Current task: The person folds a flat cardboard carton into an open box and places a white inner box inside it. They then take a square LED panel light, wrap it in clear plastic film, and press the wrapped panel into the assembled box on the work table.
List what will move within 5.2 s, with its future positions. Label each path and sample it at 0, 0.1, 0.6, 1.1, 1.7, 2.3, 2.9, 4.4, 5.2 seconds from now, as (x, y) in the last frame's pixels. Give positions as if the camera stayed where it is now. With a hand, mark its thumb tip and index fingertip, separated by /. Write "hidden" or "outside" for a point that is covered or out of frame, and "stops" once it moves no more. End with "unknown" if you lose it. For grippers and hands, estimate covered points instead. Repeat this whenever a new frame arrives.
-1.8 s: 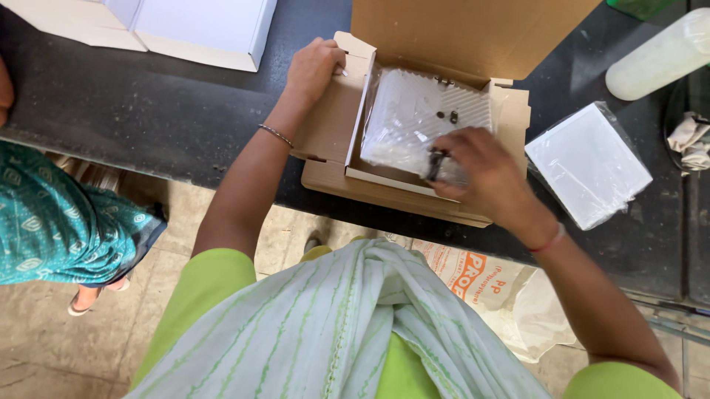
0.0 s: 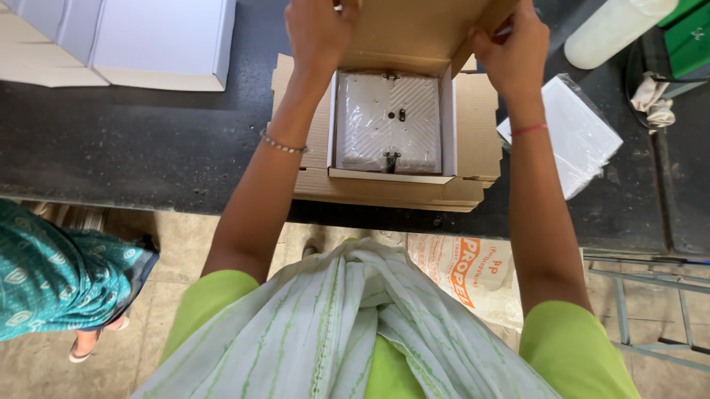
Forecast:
white cardboard mailer box: (393, 105) (393, 105) (393, 121) (395, 113) (401, 55) (406, 50) (404, 48) (404, 57) (375, 144)
left hand: (350, 4)/(343, 4) (345, 26)/outside (331, 148)/(334, 124) (343, 183)/(338, 135) (338, 9)/outside outside outside (427, 2)/outside (272, 181)/(253, 147)
right hand: (481, 32)/(496, 11) (480, 53)/(492, 19) (463, 156)/(456, 131) (440, 191)/(451, 144) (498, 39)/(524, 2) (521, 7)/outside (521, 16)/outside (287, 192)/(265, 190) (453, 158)/(436, 149)

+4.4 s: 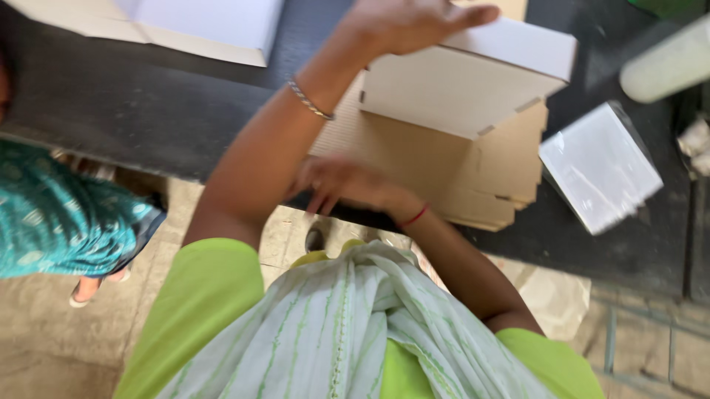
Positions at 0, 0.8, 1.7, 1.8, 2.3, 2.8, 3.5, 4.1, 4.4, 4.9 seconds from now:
white cardboard mailer box: (466, 75) (408, 150) outside outside outside outside stops
white cardboard mailer box: (433, 155) (433, 155) (433, 155) (433, 155) (433, 155) (372, 79) (410, 120) (442, 125) (430, 124) (431, 105)
left hand: (497, 15)/(478, 6) (307, 178)/(292, 140) (210, 174)/(197, 158) (200, 173)/(188, 158) (214, 154)/(205, 140) (278, 104)/(267, 78) (309, 126)/(302, 100) (316, 137)/(319, 124) (338, 158)/(342, 149) (413, 192)/(406, 152)
right hand: (313, 185)/(291, 178) (485, 176)/(468, 162) outside/(308, 1) outside outside (422, 74)/(432, 66) (506, 160)/(536, 154) (558, 185)/(547, 174) (496, 186)/(502, 173) (399, 182)/(430, 152)

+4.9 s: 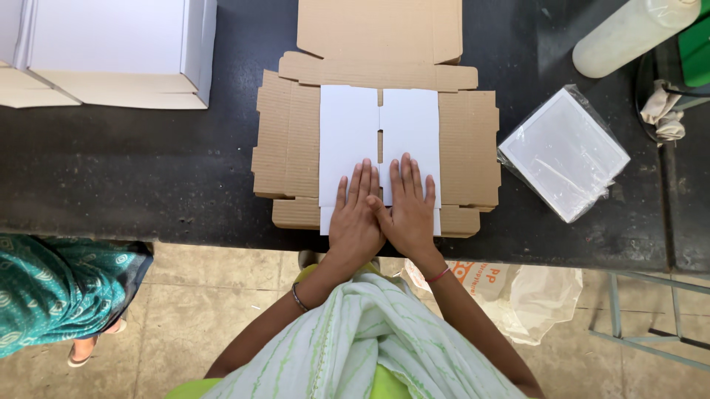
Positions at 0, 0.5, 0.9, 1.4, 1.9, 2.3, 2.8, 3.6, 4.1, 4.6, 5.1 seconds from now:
white cardboard mailer box: (379, 127) (379, 120) (381, 119) (383, 118) (380, 122) (382, 122) (381, 128) (374, 155) (379, 151) (384, 127) (385, 131)
left hand: (386, 208)/(372, 169) (373, 116)/(346, 78) (358, 88)/(314, 61) (332, 92)/(309, 64) (359, 111)/(348, 85) (364, 86)/(353, 89) (318, 33)/(336, 67) (355, 260)/(350, 227) (342, 226)/(339, 193) (266, 51)/(300, 43) (290, 49)/(327, 71)
right hand: (369, 200)/(397, 164) (390, 114)/(421, 85) (412, 99)/(449, 81) (433, 100)/(457, 76) (407, 113)/(424, 93) (405, 82)/(415, 87) (451, 45)/(416, 79) (405, 262)/(412, 243) (384, 248)/(373, 225) (396, 207)/(386, 203) (396, 207)/(386, 203)

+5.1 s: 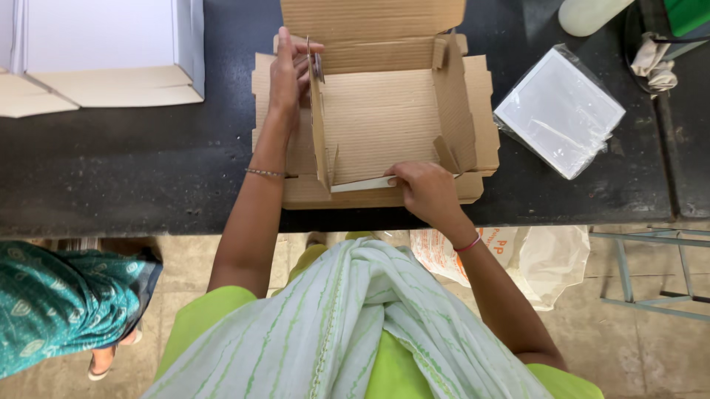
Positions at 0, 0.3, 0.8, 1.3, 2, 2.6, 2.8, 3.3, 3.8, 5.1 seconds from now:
white cardboard mailer box: (383, 105) (383, 105) (391, 103) (393, 112) (420, 84) (418, 87) (416, 86) (373, 91) (385, 106) (378, 96)
left hand: (282, 30)/(320, 51) (293, 39)/(308, 44) (328, 85)/(314, 63) (339, 90)/(313, 50) (374, 167)/(368, 154) (403, 135)/(381, 129) (401, 135)/(384, 129) (301, 84)/(313, 60) (366, 159)/(372, 162) (368, 155)/(367, 114)
right hand: (400, 178)/(391, 175) (401, 178)/(394, 173) (382, 191)/(353, 172) (380, 192)/(392, 186) (429, 152)/(421, 138) (410, 139)/(421, 143) (412, 140)/(422, 143) (480, 140)/(451, 110) (458, 159)/(458, 154) (442, 127)/(411, 93)

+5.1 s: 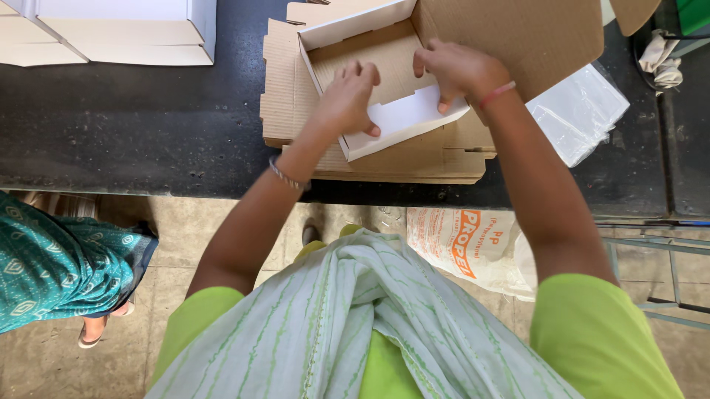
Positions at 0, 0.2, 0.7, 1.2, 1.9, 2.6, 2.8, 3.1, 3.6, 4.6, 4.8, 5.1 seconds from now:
white cardboard mailer box: (388, 72) (384, 72) (384, 79) (386, 77) (395, 86) (392, 65) (385, 65) (387, 73) (389, 70) (390, 97) (388, 89) (390, 88)
plastic-wrapped square LED panel: (577, 113) (577, 113) (577, 113) (577, 113) (591, 84) (404, 77) (389, 83) (385, 96) (385, 96) hidden hidden hidden
left hand: (374, 130)/(376, 89) (394, 144)/(390, 131) (398, 132)/(385, 134) (404, 126)/(398, 115) (383, 146)/(378, 119) (340, 139)/(324, 107) (340, 136)/(323, 102) (334, 73)/(287, 27) outside (345, 168)/(333, 115) (349, 167)/(337, 114) (349, 158)/(331, 106)
right hand: (449, 109)/(421, 72) (446, 125)/(417, 111) (413, 134)/(422, 126) (422, 120)/(425, 99) (593, 90)/(589, 91) (461, 41)/(453, 46) (441, 51)/(440, 50) outside outside (460, 164)/(449, 102) (446, 158)/(450, 100) (449, 152)/(452, 100)

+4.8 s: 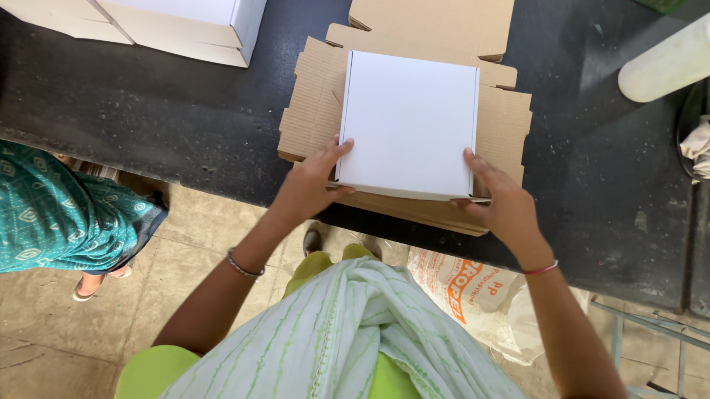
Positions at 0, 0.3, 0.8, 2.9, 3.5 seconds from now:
white cardboard mailer box: (408, 125) (409, 126) (423, 67) (418, 63) (430, 56)
left hand: (353, 194)/(351, 141) (353, 187)/(346, 133) outside outside/(347, 0) (346, 48)/(339, 39)
right hand: (453, 205)/(468, 149) (457, 201)/(470, 150) (531, 47)/(562, 21) outside outside

